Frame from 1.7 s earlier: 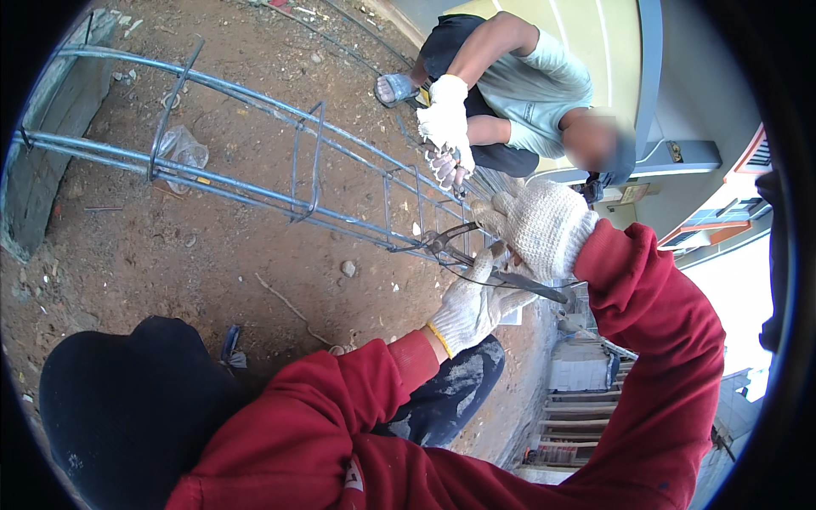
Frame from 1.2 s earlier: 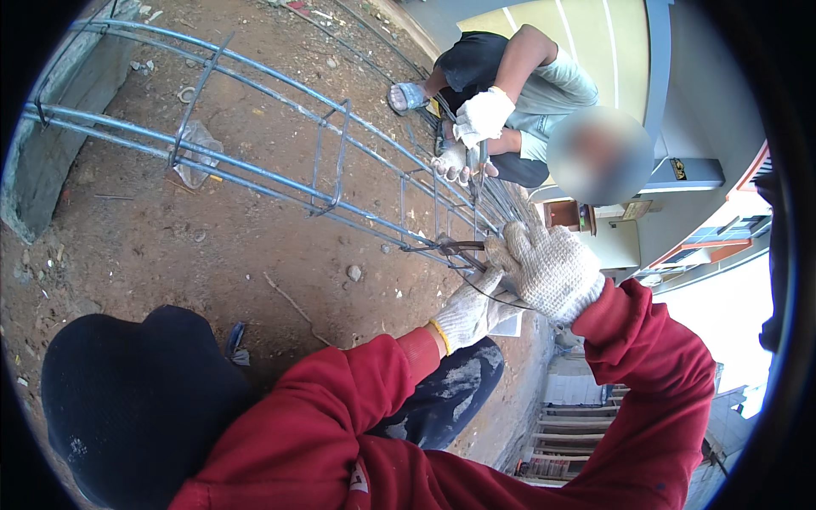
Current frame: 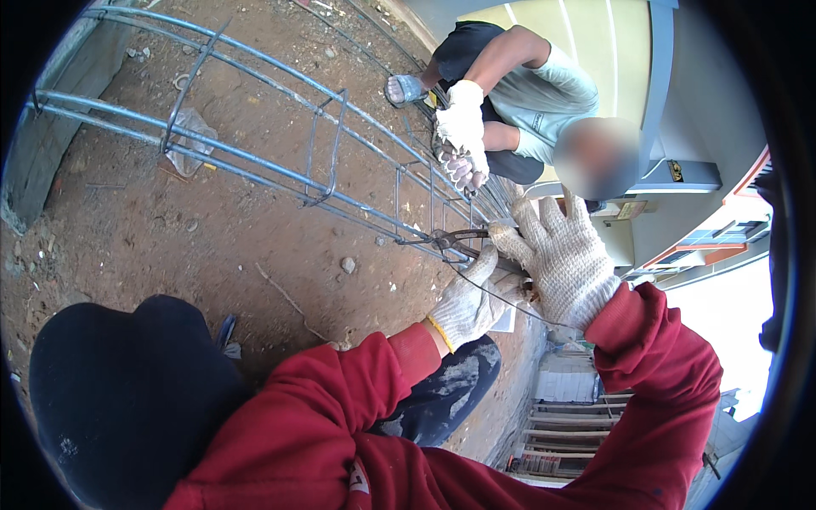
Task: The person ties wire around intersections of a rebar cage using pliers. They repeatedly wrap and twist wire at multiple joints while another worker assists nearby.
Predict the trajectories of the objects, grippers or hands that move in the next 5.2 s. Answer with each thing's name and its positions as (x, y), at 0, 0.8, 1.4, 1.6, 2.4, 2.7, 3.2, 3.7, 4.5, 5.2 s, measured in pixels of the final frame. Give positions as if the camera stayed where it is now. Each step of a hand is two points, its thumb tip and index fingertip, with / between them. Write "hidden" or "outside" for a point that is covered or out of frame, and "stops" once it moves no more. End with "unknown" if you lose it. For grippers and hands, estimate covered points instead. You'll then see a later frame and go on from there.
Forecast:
pliers with orange-banded handles: (479, 246) (481, 221) (483, 252) (485, 252) (489, 263) (494, 266) (493, 260) (494, 250) (493, 272) (491, 266)
thin dark tie wire: (507, 302) (491, 216) (492, 271) (495, 275) (523, 239) (543, 247) (539, 229) (540, 212) (534, 268) hidden
left hand: (489, 244)/(518, 242) (452, 248)/(462, 241) (462, 254)/(472, 248) (463, 253)/(474, 249) (472, 241)/(472, 221) (478, 258)/(486, 251) (469, 229)/(480, 228) (469, 216)/(480, 213) (474, 249)/(484, 244) (477, 237)/(478, 241)
right hand: (525, 267)/(501, 225) (535, 217)/(507, 202) (542, 290)/(523, 218) (544, 288)/(530, 216) (535, 290)/(529, 295) (542, 280)/(537, 277) (530, 272)/(532, 244) (547, 254)/(540, 214) (543, 285)/(538, 276) (528, 297)/(521, 286)

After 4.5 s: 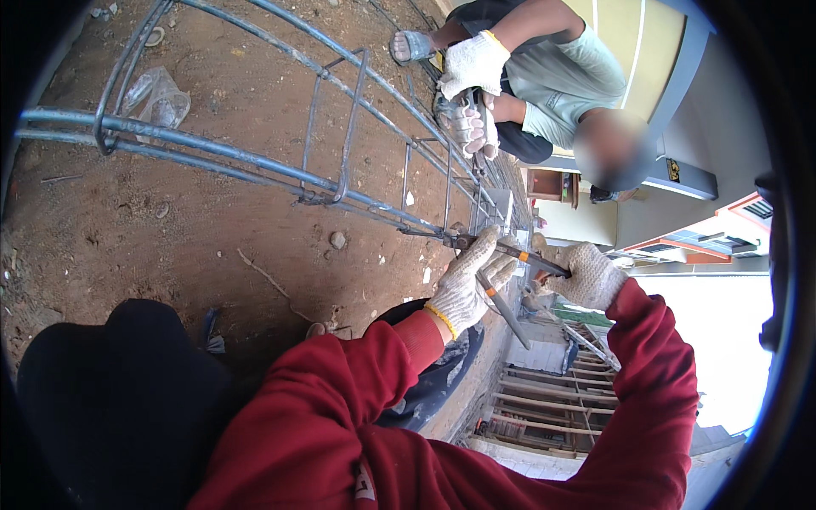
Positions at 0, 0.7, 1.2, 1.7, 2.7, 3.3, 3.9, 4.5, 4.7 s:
pliers with orange-banded handles: (500, 264) (501, 262) (484, 285) (504, 258) (509, 251) (500, 245) (506, 256) (512, 275) (500, 286)
left hand: (483, 239)/(493, 233) (488, 227)/(489, 232) (480, 247)/(496, 248) (485, 217)/(491, 222) (502, 225)/(503, 226) (484, 219)/(496, 211) (484, 216)/(490, 228) (498, 218)/(500, 224) (492, 231)/(493, 239)
right hand: (549, 285)/(545, 274) (537, 301)/(530, 286) (475, 339)/(477, 335) (544, 278)/(549, 240) (543, 286)/(532, 269) (543, 274)/(540, 209) (558, 276)/(553, 235) (541, 310)/(553, 256) (524, 339)/(528, 312)

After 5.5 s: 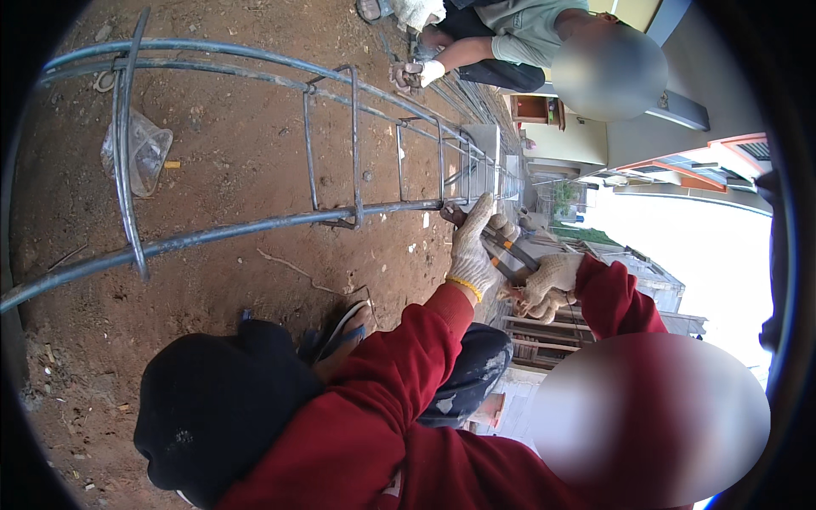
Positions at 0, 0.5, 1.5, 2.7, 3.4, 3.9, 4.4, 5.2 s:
pliers with orange-banded handles: (492, 245) (488, 268) (293, 260) (278, 232) stops
thin dark tie wire: hidden hidden hidden (236, 273) (272, 234) (307, 211) (315, 212) (326, 191)
left hand: (486, 199)/(490, 200) (478, 240)/(468, 251) (280, 226)/(274, 221) (260, 301)/(257, 291) (283, 262)/(276, 252) (287, 207)/(288, 200) (290, 208)/(290, 195) (319, 210)/(317, 195)
right hand: (515, 299)/(514, 294) (499, 316)/(496, 315) (315, 252)/(309, 235) (326, 295)/(317, 268) (330, 230)/(349, 181) (343, 228)/(349, 186) (331, 215)/(319, 137) (350, 166)/(345, 152)

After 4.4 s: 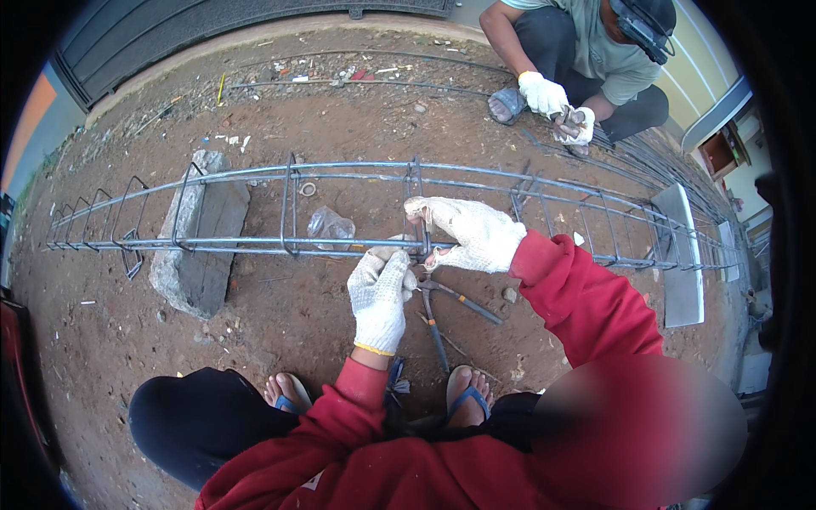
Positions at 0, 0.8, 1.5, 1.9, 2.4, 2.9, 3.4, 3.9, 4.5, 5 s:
thin dark tie wire: (420, 259) (419, 241) (425, 258) (433, 260) (427, 257) (440, 263) (434, 247) stops
left hand: (401, 255)/(405, 249) (420, 256)/(425, 249) (432, 263)/(428, 265) (427, 265)/(427, 264) (427, 276)/(428, 258) (426, 258)/(425, 268) (429, 254)/(418, 277) (423, 259)/(424, 265) (424, 258)/(423, 266) (430, 257)/(423, 273)
right hand: (432, 261)/(407, 206) (421, 218)/(423, 212) (448, 302)/(424, 284) (454, 303)/(439, 288) (456, 294)/(440, 271) (460, 276)/(447, 238) (452, 270)/(447, 247) (445, 235)/(443, 190) (440, 217)/(433, 209) (448, 226)/(442, 220)

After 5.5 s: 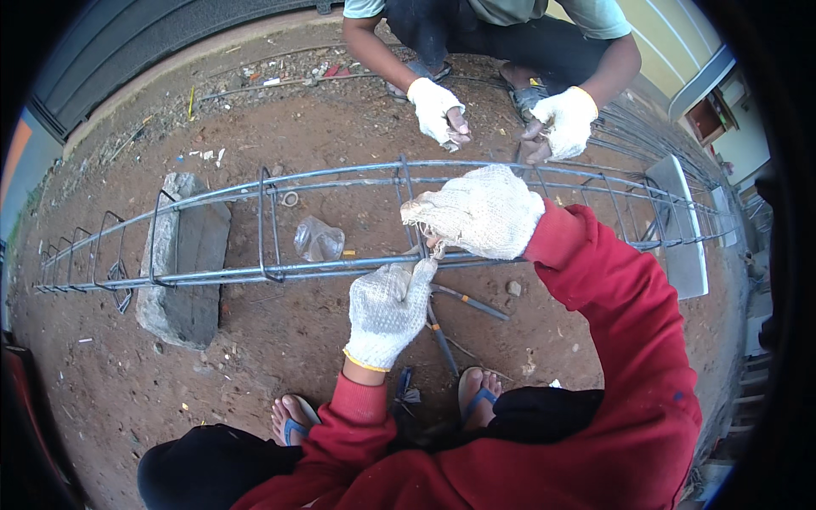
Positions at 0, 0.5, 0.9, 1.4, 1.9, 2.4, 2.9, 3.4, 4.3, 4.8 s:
pliers with orange-banded handles: (450, 310) (450, 310) (450, 310) (450, 310) (450, 310) (450, 310) (450, 310) (450, 310) (450, 359) (399, 320)
thin dark tie wire: (430, 252) (419, 267) (434, 291) (372, 207) (457, 254) (425, 286) (408, 293) (391, 300) (403, 314) (403, 314)
left hand: (428, 269)/(421, 282) (421, 286)/(417, 281) (395, 285)/(413, 295) (395, 265)/(419, 278) (397, 288)/(404, 293) (386, 264)/(395, 280) (442, 252)/(384, 273) (395, 297)/(400, 296) (519, 370)/(539, 340) (536, 366)/(599, 342)
right hand: (438, 236)/(405, 208) (445, 304)/(427, 292) (452, 288)/(423, 263) (403, 243)/(383, 228) (435, 181)/(416, 176) (409, 354)/(391, 345) (387, 371)/(360, 340) (481, 319)/(487, 304) (563, 414)/(592, 382) (508, 390)/(530, 324)

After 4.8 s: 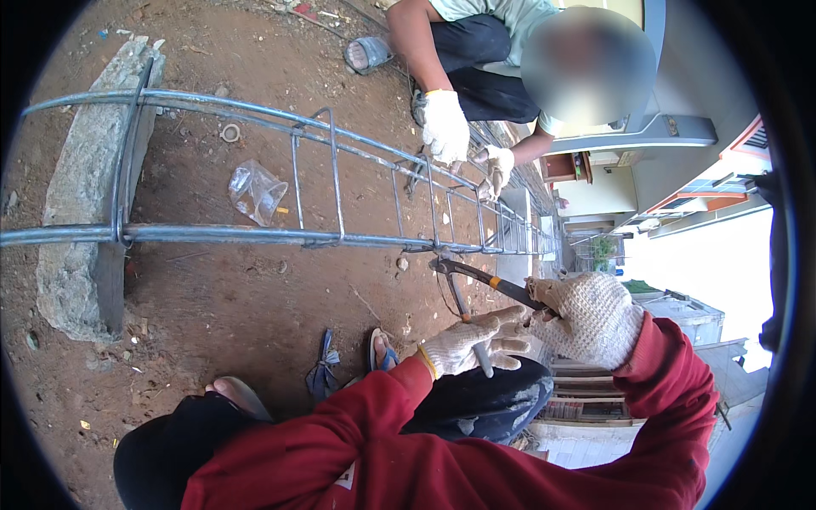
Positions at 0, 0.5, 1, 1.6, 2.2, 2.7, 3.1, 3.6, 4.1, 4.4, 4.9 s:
pliers with orange-banded handles: (479, 292) (492, 282) (492, 295) (481, 297) (463, 306) (486, 302) (486, 296) (490, 293) (497, 301) (484, 300) (465, 309)
thin dark tie wire: (441, 287) (441, 287) (469, 299) (467, 305) (464, 271) hidden hidden hidden hidden hidden (421, 309)
left hand: (494, 320)/(519, 309) (513, 284)/(536, 267) (528, 306)/(533, 301) (485, 267)/(488, 285) (477, 289)/(503, 280) (493, 279)/(509, 268) (493, 264)/(509, 252) (494, 263)/(497, 264) (505, 265)/(511, 283) (498, 273)/(500, 278) (460, 285)/(460, 291)
right hand: (543, 323)/(541, 296) (542, 313)/(543, 296) (515, 340)/(514, 350) (489, 362)/(521, 321) (477, 384)/(470, 367) (487, 373)/(534, 320) (518, 362)/(510, 354) (519, 343)/(531, 305) (506, 360)/(525, 349) (501, 373)/(524, 328) (491, 355)/(474, 359)

